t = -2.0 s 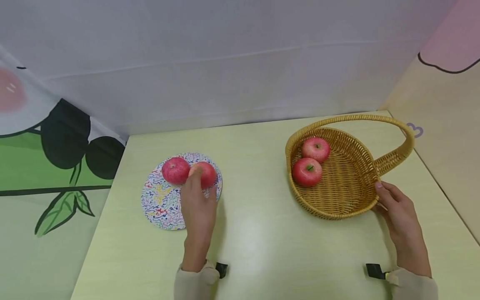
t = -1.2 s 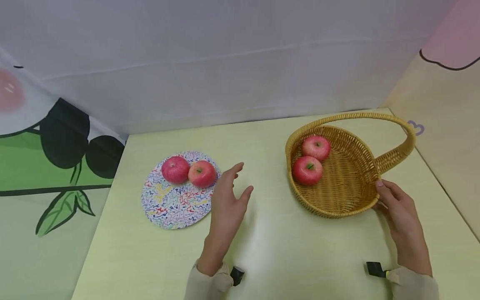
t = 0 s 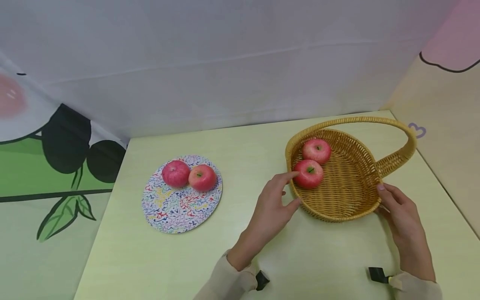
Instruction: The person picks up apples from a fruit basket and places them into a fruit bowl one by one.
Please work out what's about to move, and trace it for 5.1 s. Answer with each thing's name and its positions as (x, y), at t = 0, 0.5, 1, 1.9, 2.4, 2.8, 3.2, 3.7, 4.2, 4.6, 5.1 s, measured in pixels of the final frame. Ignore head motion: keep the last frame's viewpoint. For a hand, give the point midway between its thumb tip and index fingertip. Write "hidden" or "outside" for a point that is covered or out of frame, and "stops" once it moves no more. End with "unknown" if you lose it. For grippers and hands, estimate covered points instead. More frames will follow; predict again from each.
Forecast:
red apple: (308, 174) (308, 174) (308, 174) (309, 170) (308, 171) (312, 172) (314, 174) (320, 177) (318, 179) (317, 182) (308, 192)
left hand: (294, 186) (307, 179) (314, 176) (308, 171) (307, 170) (306, 169) (306, 174) (311, 177) (310, 179) (311, 182) (305, 192)

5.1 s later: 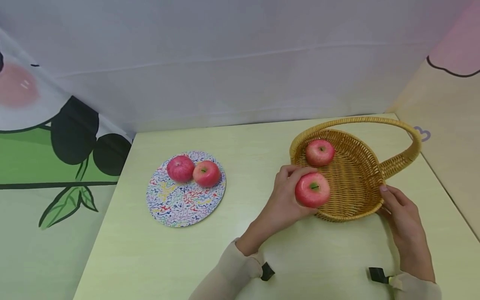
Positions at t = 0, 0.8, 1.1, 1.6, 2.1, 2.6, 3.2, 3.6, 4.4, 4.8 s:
red apple: (313, 190) (286, 189) (274, 186) (258, 183) (241, 180) (223, 178) (203, 180) (187, 183) (170, 191) (169, 194)
left hand: (309, 190) (284, 190) (272, 186) (256, 184) (239, 180) (220, 178) (199, 178) (184, 180) (165, 187) (164, 190)

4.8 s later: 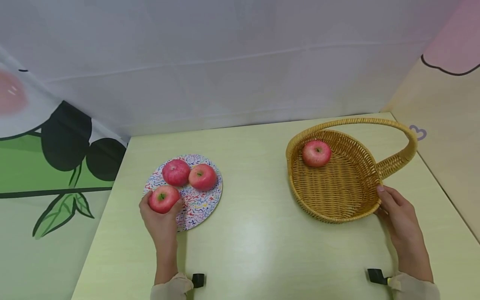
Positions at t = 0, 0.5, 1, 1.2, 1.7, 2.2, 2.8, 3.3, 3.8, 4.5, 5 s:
left hand: (159, 194) (159, 194) (160, 195) (160, 196) (156, 195) (156, 189) (165, 183) (188, 177) (216, 180) (256, 181) (284, 181)

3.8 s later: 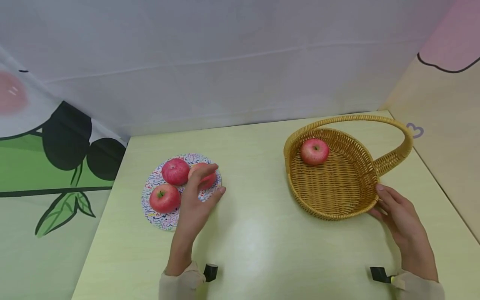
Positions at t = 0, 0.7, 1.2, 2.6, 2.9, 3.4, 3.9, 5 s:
left hand: (215, 178) (255, 179) (282, 179) (309, 152) (306, 149) (307, 147) (307, 147) (314, 150)

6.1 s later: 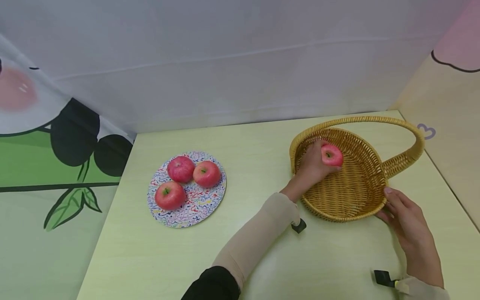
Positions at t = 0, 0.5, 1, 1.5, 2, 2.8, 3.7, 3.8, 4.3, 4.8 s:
red apple: (331, 156) (331, 155) (332, 159) (330, 168) (322, 180) (282, 179) (238, 178) (235, 179) (219, 184) (209, 189)
left hand: (326, 155) (328, 154) (329, 157) (328, 165) (322, 178) (281, 176) (234, 174) (232, 175) (215, 180) (205, 183)

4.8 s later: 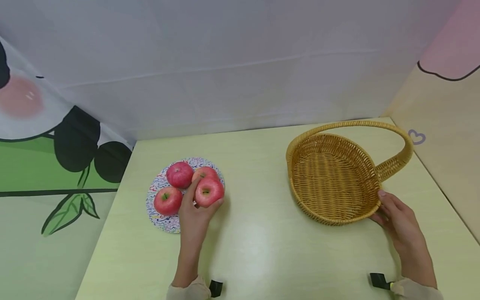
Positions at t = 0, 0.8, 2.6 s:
red apple: (209, 193) (204, 201) hidden
left hand: (204, 187) (199, 196) unknown

